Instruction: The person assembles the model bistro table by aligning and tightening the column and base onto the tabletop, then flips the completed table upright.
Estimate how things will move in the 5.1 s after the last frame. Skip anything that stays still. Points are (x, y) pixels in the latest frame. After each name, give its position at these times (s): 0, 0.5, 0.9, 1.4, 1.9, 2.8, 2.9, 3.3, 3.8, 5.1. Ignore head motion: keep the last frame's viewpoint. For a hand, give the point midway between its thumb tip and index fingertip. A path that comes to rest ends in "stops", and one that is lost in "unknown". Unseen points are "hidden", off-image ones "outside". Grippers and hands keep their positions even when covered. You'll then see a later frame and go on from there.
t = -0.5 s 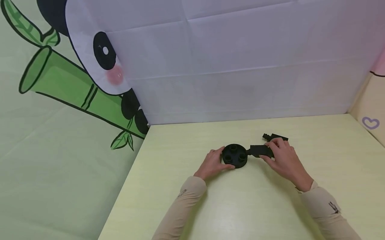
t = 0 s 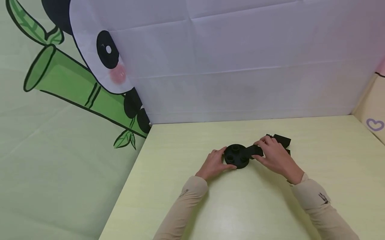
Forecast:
black square table leg with threaded tip: (253, 152) (245, 150) (251, 148) (249, 149) (246, 146) (250, 138) (250, 137) (250, 142) (252, 145) (254, 148)
left hand: (226, 156) (226, 156) (230, 154) (229, 155) (229, 154) (233, 150) (233, 151) (232, 154) stops
right hand: (248, 151) (237, 149) (246, 148) (242, 146) (241, 145) (247, 141) (248, 141) (245, 140) (248, 145) (251, 151)

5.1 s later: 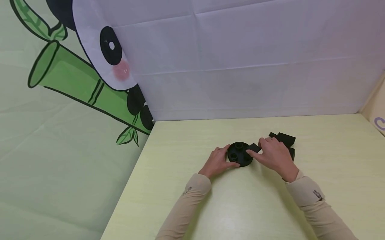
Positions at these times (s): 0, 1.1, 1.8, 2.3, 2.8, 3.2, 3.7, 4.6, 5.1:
black square table leg with threaded tip: (253, 149) (251, 150) (247, 148) (246, 147) (247, 143) (249, 145) (253, 143) (254, 145) (253, 147)
right hand: (250, 151) (245, 149) (243, 149) (241, 146) (242, 143) (243, 144) (249, 143) stops

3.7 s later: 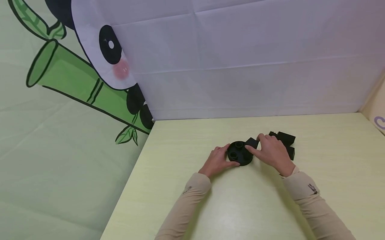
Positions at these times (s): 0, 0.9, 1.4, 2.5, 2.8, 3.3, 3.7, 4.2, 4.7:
black square table leg with threaded tip: (251, 145) (253, 146) (252, 149) (252, 149) (253, 149) (251, 154) stops
black square table leg with threaded tip: (291, 152) (291, 152) (291, 152) (291, 152) (291, 152) (277, 150) (282, 153) (274, 141) (249, 138)
right hand: (247, 145) (246, 145) (247, 147) (248, 151) (247, 151) (267, 147) (283, 154) (272, 140) (245, 134)

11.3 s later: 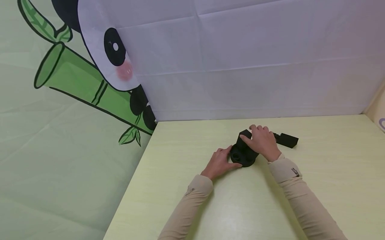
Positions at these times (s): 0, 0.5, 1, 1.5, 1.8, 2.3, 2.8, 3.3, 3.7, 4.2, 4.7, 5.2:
black square table leg with threaded tip: (244, 137) (245, 138) (245, 139) (245, 140) (244, 141) (242, 142) (241, 142) (240, 140) (238, 144) (237, 143) stops
right hand: (240, 133) (240, 136) (241, 138) (242, 141) (241, 140) (237, 140) (237, 142) (237, 141) (234, 144) (232, 141) (233, 139) (234, 139)

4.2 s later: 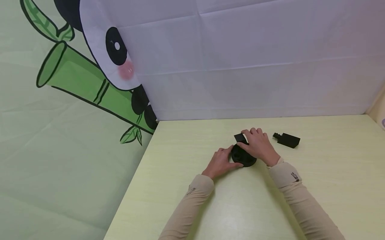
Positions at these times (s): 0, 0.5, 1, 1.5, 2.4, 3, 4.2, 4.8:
right hand: (234, 138) (236, 136) (237, 136) (239, 135) (238, 132) (238, 132) (268, 129) (289, 144)

